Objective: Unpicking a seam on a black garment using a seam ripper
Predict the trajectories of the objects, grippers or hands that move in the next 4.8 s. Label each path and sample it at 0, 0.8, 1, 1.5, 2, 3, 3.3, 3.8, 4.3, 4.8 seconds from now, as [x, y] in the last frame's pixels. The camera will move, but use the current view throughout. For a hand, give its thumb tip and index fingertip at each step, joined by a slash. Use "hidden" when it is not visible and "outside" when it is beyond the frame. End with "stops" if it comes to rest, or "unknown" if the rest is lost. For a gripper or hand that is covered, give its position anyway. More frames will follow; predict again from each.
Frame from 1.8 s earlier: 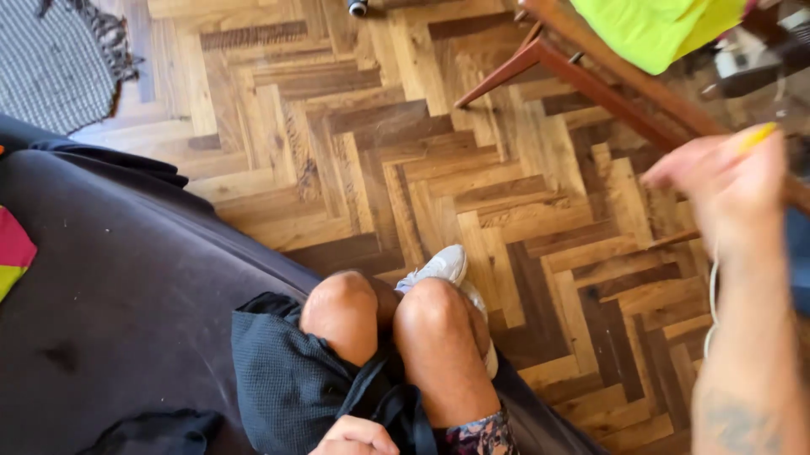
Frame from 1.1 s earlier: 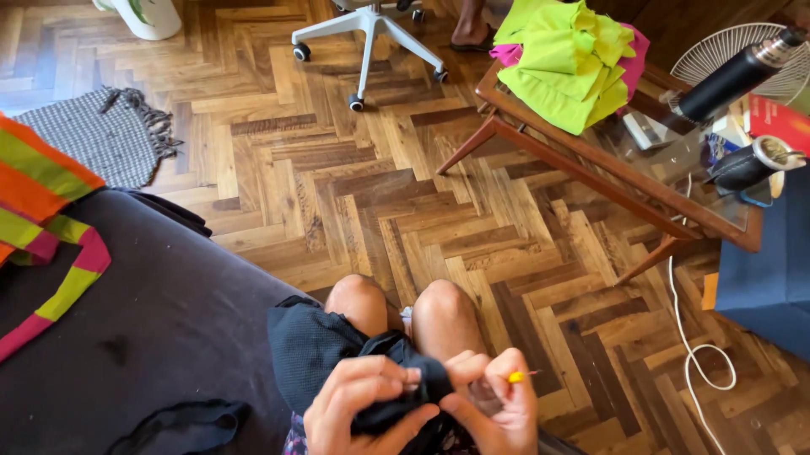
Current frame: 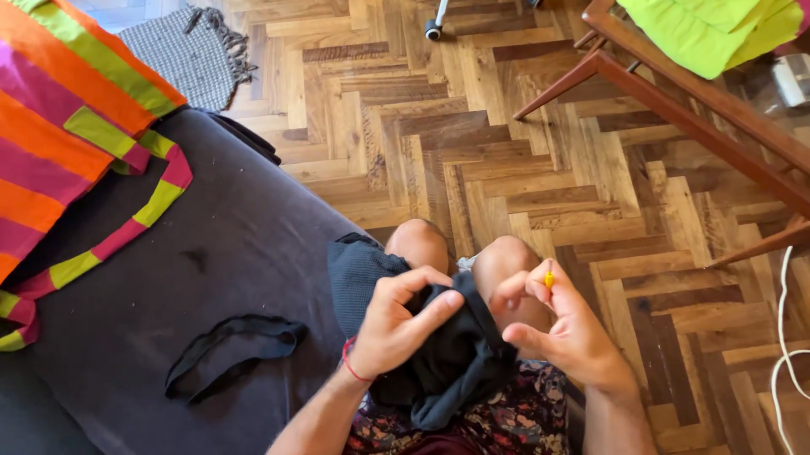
black waffle-knit garment: [424, 322] [414, 312] [411, 308] [410, 306] [409, 308] [411, 302] stops
yellow seam ripper: [549, 278] [570, 314] [524, 377] [507, 378] [494, 378] [492, 373] [491, 367] [492, 370] [493, 374] [494, 377]
left hand: [460, 298]/[457, 294] [479, 350]/[473, 350] [475, 355]/[469, 353] [475, 365]/[463, 366] [482, 368]/[469, 369] [474, 358]/[462, 363] [471, 359]/[458, 364] [462, 352]/[450, 358] [467, 359]/[451, 363] [457, 355]/[445, 362]
right hand: [509, 329]/[542, 306] [524, 333]/[552, 336] [519, 377]/[505, 396] [498, 382]/[494, 416] [500, 376]/[503, 417] [494, 374]/[496, 410] [495, 369]/[495, 407] [493, 375]/[465, 383] [494, 376]/[489, 410] [495, 376]/[470, 389]

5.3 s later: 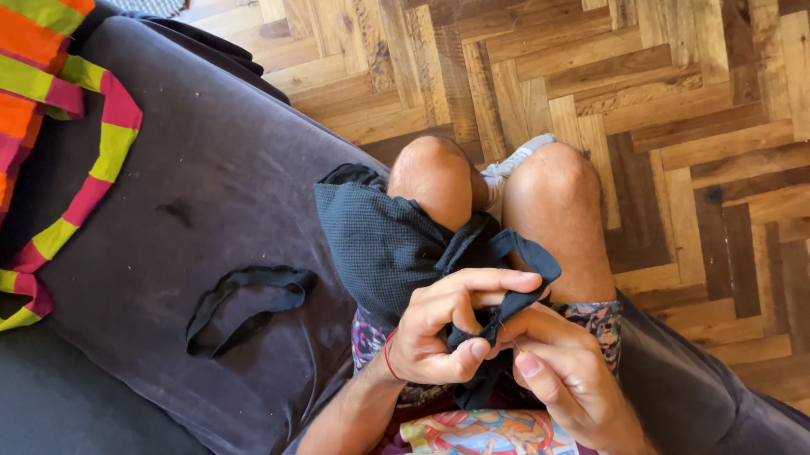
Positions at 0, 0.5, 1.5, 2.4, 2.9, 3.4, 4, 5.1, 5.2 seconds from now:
black waffle-knit garment: [413, 258] [413, 258] [414, 255] [412, 260] [408, 260] [419, 270] [427, 274] [419, 263] [420, 263]
yellow seam ripper: [529, 352] [527, 356] [526, 349] [564, 336] [587, 327] [639, 340] [625, 305] [532, 363] [529, 360]
left hand: [484, 343]/[464, 337] [480, 346]/[463, 348] [479, 361]/[459, 359] [495, 376]/[469, 371] [474, 376]/[459, 371] [502, 356]/[492, 353] [525, 359]/[509, 358] [509, 351]/[486, 350] [512, 356]/[486, 356]
right hand: [526, 360]/[494, 363] [533, 359]/[495, 363] [529, 354]/[508, 373] [518, 350]/[506, 371] [566, 361]/[577, 361] [552, 336]/[611, 360] [537, 308]/[609, 336] [530, 368]/[533, 387] [527, 368]/[535, 387]

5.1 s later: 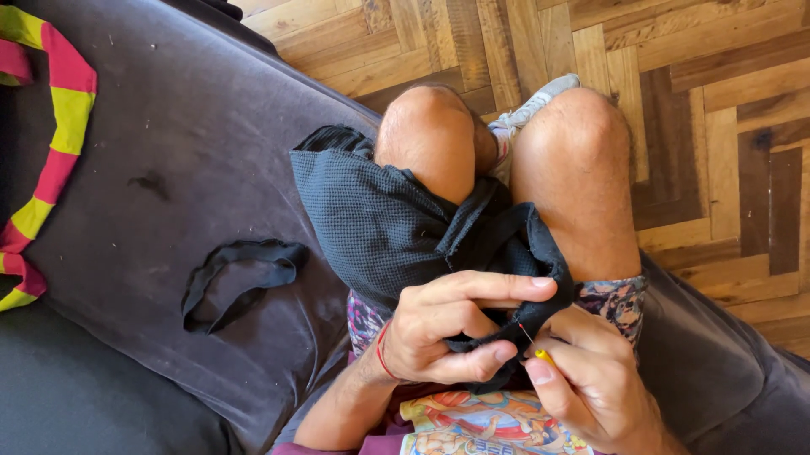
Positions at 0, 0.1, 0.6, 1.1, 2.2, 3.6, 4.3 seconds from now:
yellow seam ripper: [540, 354] [537, 349] [538, 357] [538, 357] [530, 358] [527, 360] [522, 354]
left hand: [513, 348]/[487, 345] [516, 354]/[487, 351] [498, 346]/[473, 344] [504, 350]/[476, 347] [493, 352]/[462, 344] [487, 357]/[456, 352] [484, 353]/[456, 348]
right hand: [537, 363]/[541, 377] [534, 362]/[543, 376] [534, 363]/[529, 371] [535, 363]/[538, 379] [526, 363]/[524, 372] [524, 365]/[519, 370] [521, 363]/[510, 364]

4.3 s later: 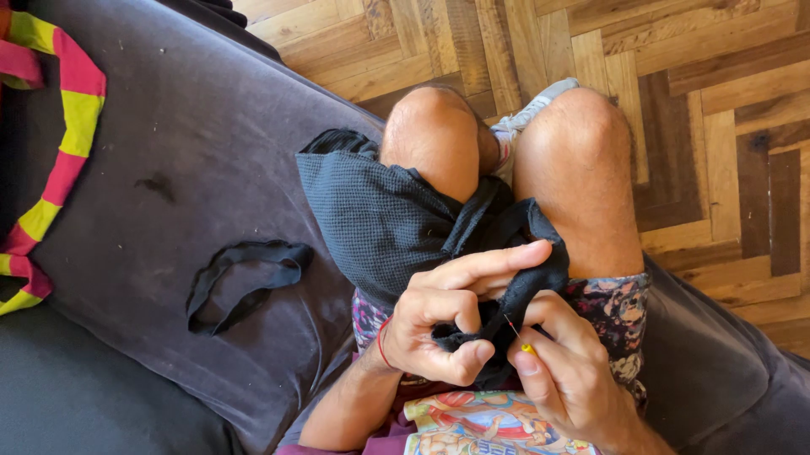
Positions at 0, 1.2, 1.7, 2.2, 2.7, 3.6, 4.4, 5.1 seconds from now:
black waffle-knit garment: [415, 240] [412, 243] [414, 248] [442, 278] [424, 243] [411, 250] [426, 246] [421, 240]
yellow seam ripper: [526, 349] [548, 338] [598, 302] [715, 402] [646, 254] [562, 329] [552, 347] [542, 331]
left hand: [490, 345]/[462, 342] [491, 354]/[475, 353] [502, 363]/[489, 361] [598, 407]/[547, 378] [552, 339]/[531, 332] [525, 317]/[514, 319] [520, 334]/[499, 332] [524, 349]/[499, 348]
right hand: [526, 357]/[515, 359] [557, 344]/[543, 346] [584, 350]/[557, 319] [588, 360]/[667, 398] [552, 289]/[615, 281] [570, 335]/[542, 358] [566, 355]/[561, 392] [558, 338]/[555, 369]

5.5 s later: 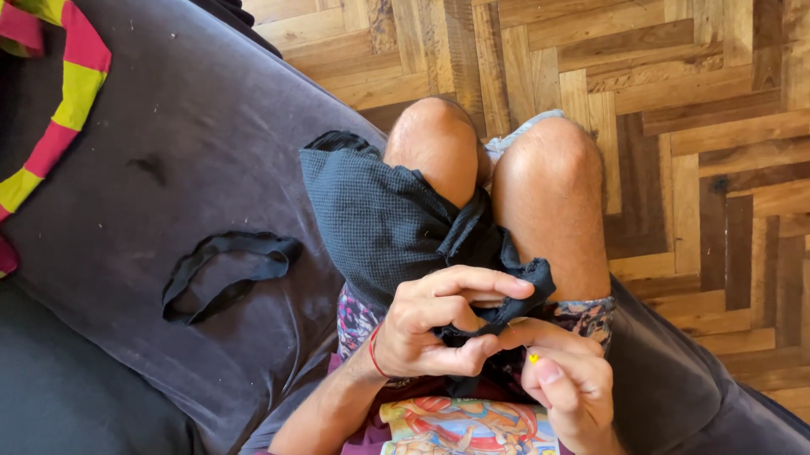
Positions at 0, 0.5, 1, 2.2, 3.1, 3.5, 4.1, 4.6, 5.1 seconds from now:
yellow seam ripper: [533, 359] [523, 347] [519, 354] [518, 364] [524, 371] [521, 368] [524, 368] [515, 349] [518, 372]
left hand: [499, 340]/[467, 342] [504, 351]/[481, 348] [489, 339]/[458, 335] [489, 349]/[457, 347] [491, 359]/[453, 355] [493, 361]/[456, 357] [491, 364]/[460, 358] [499, 370]/[466, 366] [481, 364]/[448, 358]
right hand: [545, 362]/[541, 404] [531, 350]/[522, 386] [531, 360]/[529, 400] [529, 370]/[512, 393] [535, 375]/[526, 414] [530, 373]/[489, 378] [532, 376]/[499, 388] [528, 357]/[520, 395] [526, 375]/[495, 390]

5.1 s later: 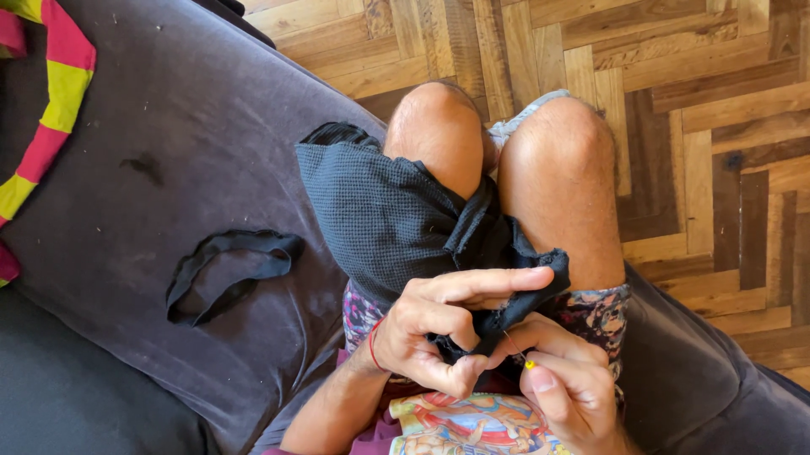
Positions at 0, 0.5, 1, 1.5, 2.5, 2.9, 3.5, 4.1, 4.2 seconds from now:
yellow seam ripper: [529, 365] [526, 358] [534, 364] [527, 360] [516, 352] [547, 348] [620, 298] outside outside
left hand: [490, 359]/[455, 354] [493, 360]/[459, 357] [485, 366]/[461, 366] [482, 366]/[459, 364] [489, 370]/[470, 372] [476, 383]/[462, 384] [470, 373]/[457, 363] [532, 363]/[492, 336] [559, 314]/[566, 259]
right hand: [538, 369]/[506, 383] [535, 363]/[495, 372] [545, 366]/[541, 410] [538, 365]/[527, 398] [526, 362]/[504, 375] [561, 356]/[547, 389] [542, 328]/[613, 332] [723, 340]/[781, 342] [724, 338]/[786, 346]

